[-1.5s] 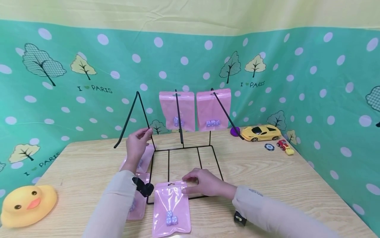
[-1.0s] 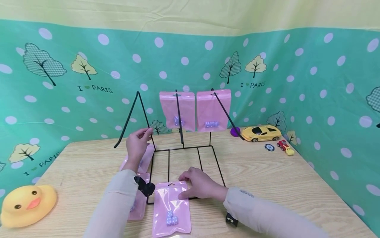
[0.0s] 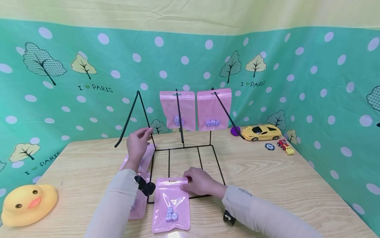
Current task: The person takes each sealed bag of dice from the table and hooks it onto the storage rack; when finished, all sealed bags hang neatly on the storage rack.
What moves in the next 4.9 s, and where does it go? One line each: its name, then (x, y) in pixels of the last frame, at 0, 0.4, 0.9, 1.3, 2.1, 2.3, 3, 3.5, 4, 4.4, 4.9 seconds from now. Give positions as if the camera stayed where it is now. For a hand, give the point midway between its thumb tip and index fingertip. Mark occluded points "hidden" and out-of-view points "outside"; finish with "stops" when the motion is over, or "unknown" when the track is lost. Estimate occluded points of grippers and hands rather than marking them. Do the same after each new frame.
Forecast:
pink sealed bag of dice: (172, 204) (172, 204) (175, 201) (181, 188) (185, 175) (186, 171) (183, 160) (181, 149) (179, 135) (178, 127) (178, 120)
right hand: (181, 189) (182, 186) (185, 183) (190, 177) (201, 155) (203, 150) (198, 141) (195, 131) (193, 121) (190, 113) (189, 106)

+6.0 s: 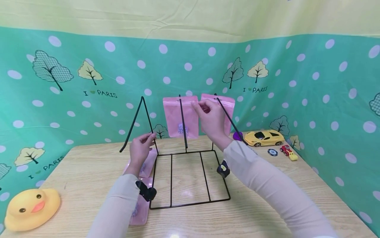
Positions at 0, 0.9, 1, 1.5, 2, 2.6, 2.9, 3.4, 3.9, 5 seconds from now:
left hand: (151, 134) (151, 134) (151, 134) (151, 134) (151, 134) (151, 134) (151, 134) (151, 134) (151, 134) (142, 139)
right hand: (191, 103) (193, 105) (194, 106) (198, 117) (209, 137) (219, 148) (219, 148) (213, 144) (210, 142) (210, 141)

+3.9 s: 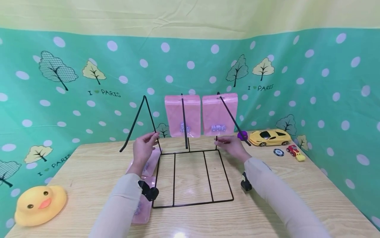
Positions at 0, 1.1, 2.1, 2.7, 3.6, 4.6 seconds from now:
pink sealed bag of dice: (143, 204) (143, 204) (143, 204) (131, 202) (130, 207) (126, 209)
left hand: (154, 133) (145, 138) (114, 165) (124, 183) (122, 188) (125, 184)

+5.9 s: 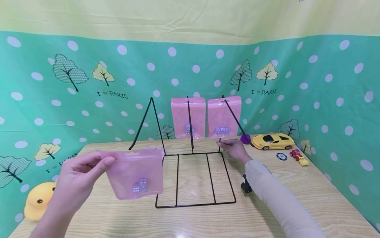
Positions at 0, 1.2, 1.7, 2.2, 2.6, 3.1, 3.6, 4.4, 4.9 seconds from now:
pink sealed bag of dice: (135, 174) (139, 162) (144, 149) (147, 134) (148, 128) (150, 123) (151, 121) stops
left hand: (110, 160) (118, 147) (124, 135) (129, 124) (132, 113) (135, 106) (137, 104) (135, 103) (125, 112)

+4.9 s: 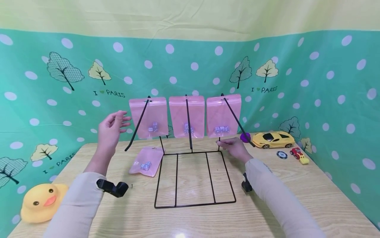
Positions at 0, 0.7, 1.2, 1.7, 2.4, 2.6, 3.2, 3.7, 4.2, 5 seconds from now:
pink sealed bag of dice: (147, 162) (147, 162) (147, 162) (154, 154) (153, 152) (153, 153) (154, 156) (153, 163) (146, 176) (134, 188)
left hand: (122, 111) (125, 140) (134, 149) (139, 150) (141, 145) (140, 144) (139, 145) (135, 151) (133, 159) (128, 168)

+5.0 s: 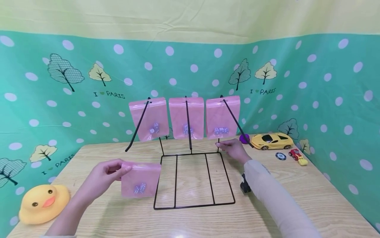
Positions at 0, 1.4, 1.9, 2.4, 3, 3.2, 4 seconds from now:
pink sealed bag of dice: (140, 180) (129, 179) (130, 176) (134, 167) (138, 154) (139, 147) (146, 136)
left hand: (128, 168) (104, 161) (107, 158) (112, 151) (118, 142) (121, 136) (130, 120)

